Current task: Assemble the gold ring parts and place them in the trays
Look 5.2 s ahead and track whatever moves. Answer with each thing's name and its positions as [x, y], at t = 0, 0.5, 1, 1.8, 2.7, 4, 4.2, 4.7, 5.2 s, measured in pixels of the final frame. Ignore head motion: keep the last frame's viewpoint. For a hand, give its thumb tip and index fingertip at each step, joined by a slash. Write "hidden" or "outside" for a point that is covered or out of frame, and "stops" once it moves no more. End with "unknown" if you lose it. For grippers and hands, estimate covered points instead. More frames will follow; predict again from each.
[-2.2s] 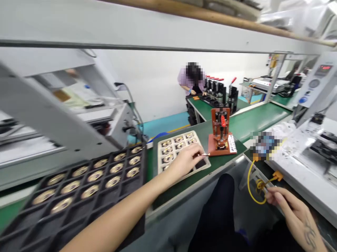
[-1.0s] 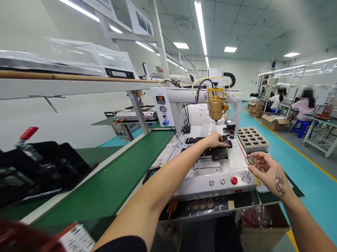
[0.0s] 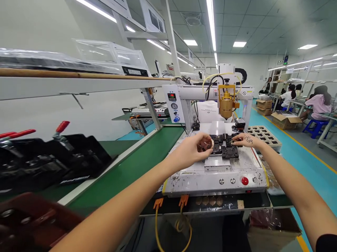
gold ring case: [207, 143] [211, 177] [220, 226] [216, 229] [215, 218] [210, 238] stops
small bronze disc: hidden hidden hidden hidden [237, 213] [215, 240] [214, 241] [215, 241] [215, 238]
left hand: [211, 151]/[211, 145] [211, 187]/[213, 176] [220, 234]/[223, 222] [213, 240]/[218, 228] [217, 225]/[216, 212] [198, 236]/[208, 222] [198, 238]/[209, 223] [200, 239]/[210, 222] [204, 245]/[208, 224]
right hand: [233, 144]/[232, 142] [245, 146]/[244, 144] [241, 200]/[240, 202] [227, 225]/[221, 225] [233, 209]/[234, 207] [209, 233]/[215, 242] [208, 233]/[214, 243] [210, 232]/[215, 242] [209, 238]/[211, 233]

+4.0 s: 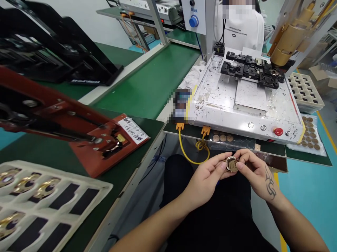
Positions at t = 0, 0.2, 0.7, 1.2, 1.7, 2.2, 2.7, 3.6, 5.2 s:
gold ring case: [232, 164] [231, 164] [232, 164] [231, 163] [222, 159] [212, 164] [186, 141] [120, 133] [107, 149]
gold ring case: [112, 148] [112, 148] [112, 148] [112, 148] [112, 148] [112, 148] [112, 148] [92, 148] hidden
small bronze disc: [232, 165] [231, 165] [232, 165] [231, 163] [222, 159] [213, 165] [185, 142] [117, 133] [104, 151]
left hand: [228, 163]/[234, 153] [229, 164]/[234, 154] [230, 165]/[235, 154] [230, 168]/[232, 154] [222, 164]/[222, 161] [213, 166]/[213, 166] unknown
right hand: [237, 162]/[239, 169] [236, 162]/[238, 169] [237, 161]/[239, 168] [233, 164]/[234, 161] [224, 159]/[224, 157] [215, 174]/[207, 159] [189, 152]/[180, 138] [120, 141]/[115, 135] unknown

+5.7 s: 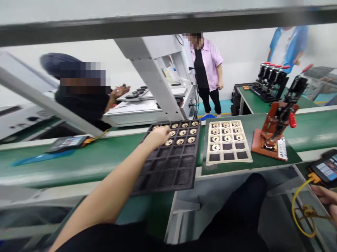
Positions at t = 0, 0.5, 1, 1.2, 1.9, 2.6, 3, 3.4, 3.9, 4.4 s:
gold ring case: [215, 148] [216, 146] [218, 139] [262, 154] hidden hidden hidden hidden hidden hidden
left hand: [178, 135]/[177, 134] [216, 147]/[212, 149] [220, 145]/[217, 145] [257, 150]/[259, 154] unknown

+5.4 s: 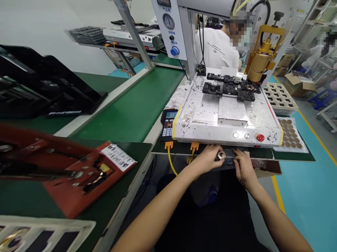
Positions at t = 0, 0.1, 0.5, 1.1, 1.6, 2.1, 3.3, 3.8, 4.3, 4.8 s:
gold ring case: [221, 155] [221, 157] [216, 165] [214, 173] [215, 176] [216, 176] [200, 177] [157, 181] [95, 171] [78, 168]
gold ring case: [95, 182] [95, 182] [95, 182] [95, 182] [95, 182] [95, 182] [95, 182] [95, 182] [95, 182] [82, 180]
small bronze disc: hidden hidden hidden hidden hidden hidden hidden hidden [38, 205] [58, 192]
small bronze disc: hidden hidden [231, 163] [228, 171] [215, 177] [215, 176] [200, 177] [158, 180] [98, 169] [80, 167]
left hand: [221, 161]/[222, 156] [222, 161]/[223, 156] [221, 172]/[216, 159] [211, 172]/[216, 162] [213, 176]/[218, 165] [215, 177]/[220, 165] [201, 180]/[201, 181] [74, 182]/[76, 177] unknown
right hand: [236, 162]/[233, 162] [238, 158]/[236, 158] [232, 161]/[230, 157] [232, 168]/[234, 173] [220, 173]/[223, 179] [220, 172]/[224, 178] [202, 178]/[203, 175] [167, 182]/[154, 176] [95, 184]/[110, 160] [87, 176]/[95, 163]

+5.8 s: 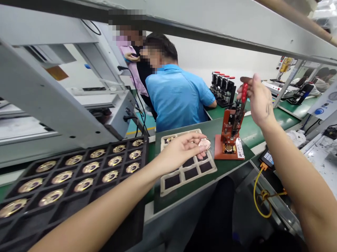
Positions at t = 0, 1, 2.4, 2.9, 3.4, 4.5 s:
gold ring case: [204, 144] [230, 172] [127, 185] [129, 182] [129, 182] hidden
gold ring case: [200, 148] [200, 148] [200, 148] [200, 148] [202, 145] outside
small bronze disc: [204, 144] [232, 173] [124, 188] hidden hidden hidden
red-handled toggle press lever: [244, 93] [241, 127] stops
left hand: [208, 148]/[206, 139] [236, 181]/[235, 164] [127, 187]/[129, 188] [189, 151]/[189, 153] [202, 148]/[199, 149] outside
right hand: [256, 85]/[239, 87] [236, 169]/[229, 169] [235, 196]/[233, 189] [244, 197]/[240, 192] [268, 204]/[261, 201] outside

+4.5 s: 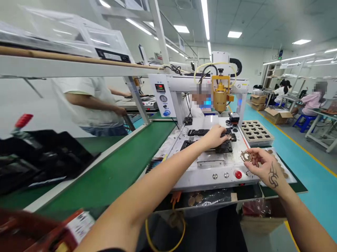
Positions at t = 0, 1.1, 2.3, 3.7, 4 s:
gold ring case: [227, 136] [196, 136] [199, 222] [190, 227] [188, 232]
gold ring case: [246, 156] [227, 136] [222, 131] stops
small bronze disc: [199, 199] [199, 199] hidden [199, 215] [197, 226]
left hand: [228, 140]/[226, 136] [201, 142]/[199, 136] [199, 233]/[203, 220] [189, 228]/[194, 214] [183, 231]/[193, 217]
right hand: [245, 163]/[246, 154] [226, 137]/[226, 138] [203, 208]/[201, 205] [205, 213]/[211, 214] [207, 219]/[213, 227]

